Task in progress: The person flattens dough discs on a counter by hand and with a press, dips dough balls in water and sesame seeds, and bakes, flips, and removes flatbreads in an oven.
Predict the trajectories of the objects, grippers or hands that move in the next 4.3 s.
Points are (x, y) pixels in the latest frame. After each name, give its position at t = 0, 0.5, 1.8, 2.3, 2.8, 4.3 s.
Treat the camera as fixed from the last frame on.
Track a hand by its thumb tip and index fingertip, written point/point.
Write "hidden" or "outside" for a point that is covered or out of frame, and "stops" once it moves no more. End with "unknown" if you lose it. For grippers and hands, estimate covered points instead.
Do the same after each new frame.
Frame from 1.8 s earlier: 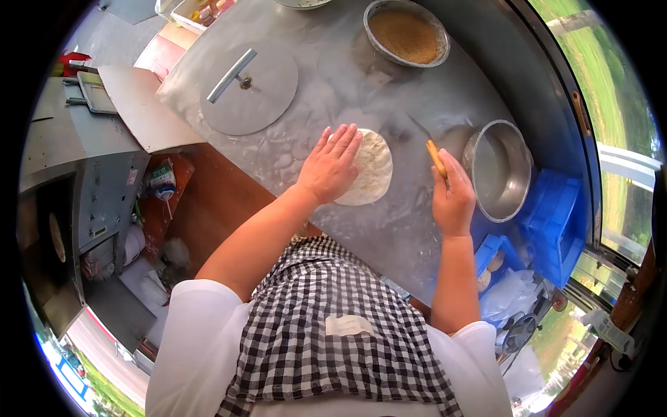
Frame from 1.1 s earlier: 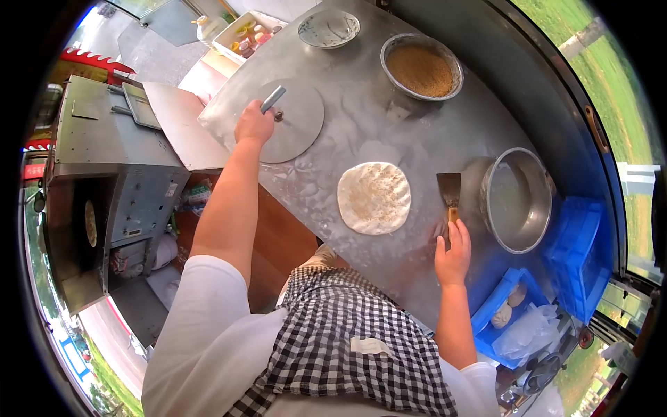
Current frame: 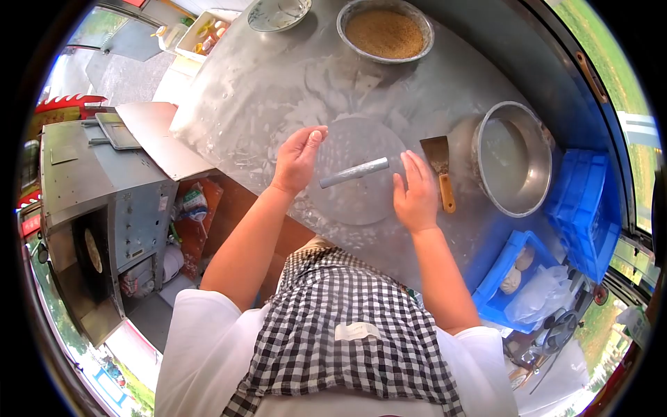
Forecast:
round metal dough press with T-handle: (356, 172) (355, 168) (358, 169) (357, 170) (359, 169) (282, 90)
left hand: (322, 137)/(324, 129) (351, 160)/(342, 127) (357, 181)/(347, 139) (354, 173)/(341, 133) (352, 183)/(337, 141) (255, 84)/(246, 87)
right hand: (399, 178)/(405, 155) (368, 163)/(384, 134) (371, 167)/(389, 133) (373, 166)/(393, 135) (369, 164)/(384, 133) (410, 176)/(417, 168)

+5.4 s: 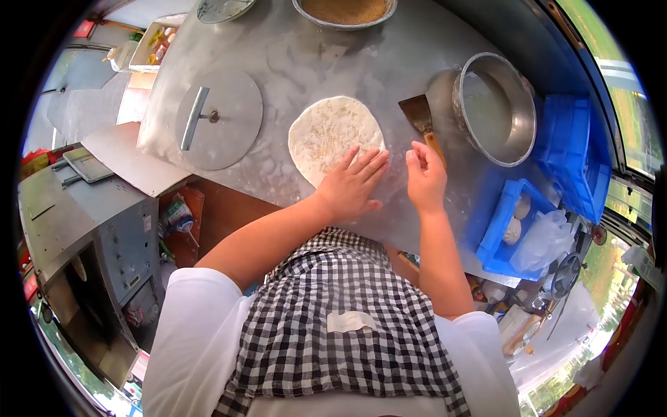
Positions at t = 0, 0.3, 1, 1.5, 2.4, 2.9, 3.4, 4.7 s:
sesame-topped raw dough disc: (336, 142) (338, 143) (337, 145) (337, 145) (328, 148) (284, 213) (184, 274) (104, 297)
left hand: (377, 204)/(384, 162) (389, 178)/(393, 137) (342, 213)/(339, 174) (331, 207)/(327, 172) (312, 147)/(311, 139) (271, 212)/(280, 190) (162, 291)/(158, 285) (93, 298)/(87, 294)
right hand: (410, 153)/(413, 145) (413, 155)/(415, 147) (376, 147)/(387, 128) (375, 146)/(381, 145) (331, 155)/(325, 151) (286, 276)/(289, 264) (219, 344)/(207, 329) (111, 300)/(111, 293)

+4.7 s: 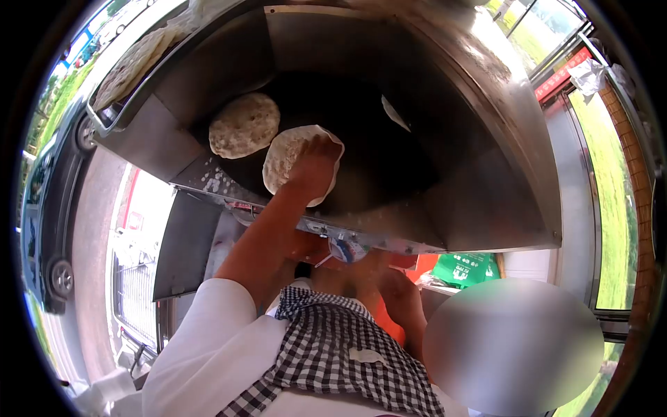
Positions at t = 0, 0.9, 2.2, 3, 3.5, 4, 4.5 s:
sesame-topped raw dough disc: (302, 165) (326, 161) (341, 162) (354, 164) (360, 162) (384, 163) (384, 163)
left hand: (330, 162)/(335, 145) (339, 183)/(344, 155) (339, 229)/(348, 188) (352, 237)/(362, 197) (378, 223)/(386, 184) (338, 200)/(332, 162) (282, 175)/(281, 146)
right hand: (379, 282)/(381, 273) (355, 270)/(361, 258) (366, 276)/(371, 265) (368, 281)/(372, 272) (366, 280)/(370, 271) (370, 284)/(377, 275) (368, 280)/(373, 276)

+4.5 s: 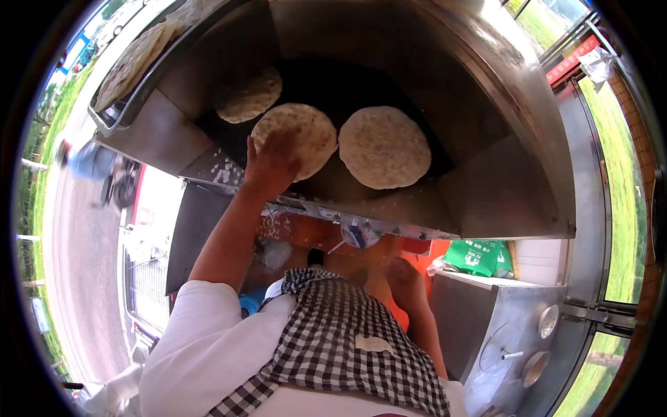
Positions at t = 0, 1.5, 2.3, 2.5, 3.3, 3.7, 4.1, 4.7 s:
left hand: (295, 164)/(293, 134) (278, 197)/(270, 172) (316, 256)/(314, 228) (298, 276)/(295, 250) (330, 328)/(333, 305) (384, 367)/(391, 350) (400, 376)/(410, 362) (411, 386)/(423, 377)
right hand: (385, 269)/(390, 264) (403, 280)/(408, 267) (416, 312)/(423, 302) (399, 321)/(407, 312) (410, 372)/(416, 364) (439, 396)/(444, 389) (434, 415)/(437, 409) outside

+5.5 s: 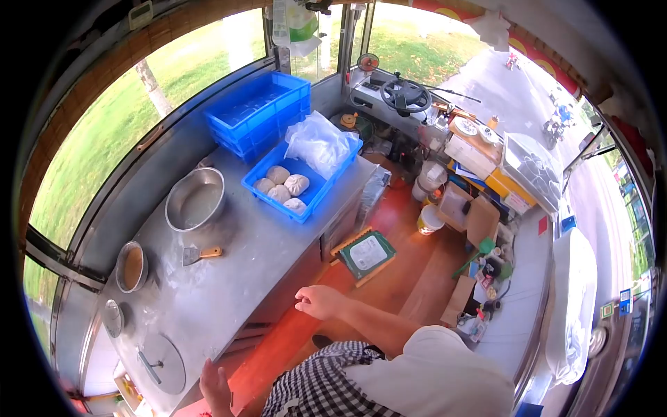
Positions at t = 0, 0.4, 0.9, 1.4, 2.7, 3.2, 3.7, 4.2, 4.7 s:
metal scraper with wooden handle: (201, 254) (201, 254) (201, 254) (201, 254) (180, 222) (203, 202) (282, 163) (287, 188) (288, 175)
left hand: (219, 371)/(208, 361) (187, 352)/(177, 344) (141, 357)/(131, 358) (140, 346)/(128, 347) (162, 329)/(150, 324) (175, 294)/(162, 286) (252, 211)/(247, 208) (269, 203)/(268, 204) (265, 198)/(257, 195)
right hand: (298, 306)/(299, 297) (276, 301)/(280, 294) (227, 294)/(230, 286) (222, 276)/(225, 269) (180, 219)/(183, 216) (200, 194)/(203, 193) (293, 148)/(288, 149) (289, 177)/(286, 178) (293, 161)/(289, 160)

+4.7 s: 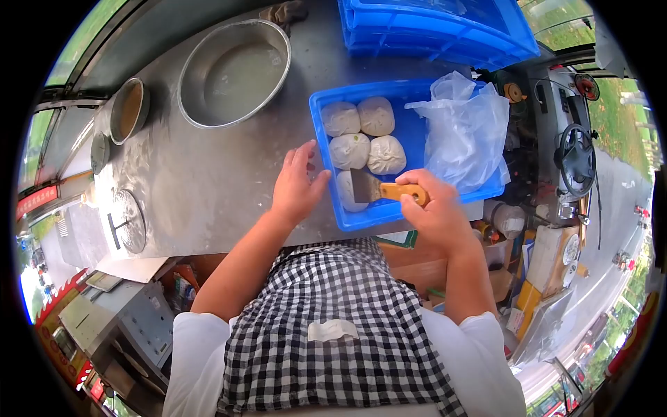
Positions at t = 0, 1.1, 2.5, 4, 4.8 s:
metal scraper with wooden handle: (380, 190) (357, 174) (354, 166) (387, 195) (284, 151)
white dough ball: (352, 191) (352, 191) (353, 191) (359, 190) (248, 153)
left hand: (325, 171)/(319, 149) (365, 213)/(357, 181) (357, 211)/(359, 188) (358, 211)/(365, 182) (243, 135)/(252, 124)
right hand: (405, 196)/(402, 180) (378, 185)/(368, 170) (370, 167)/(366, 156) (416, 190)/(414, 188) (311, 145)/(320, 134)

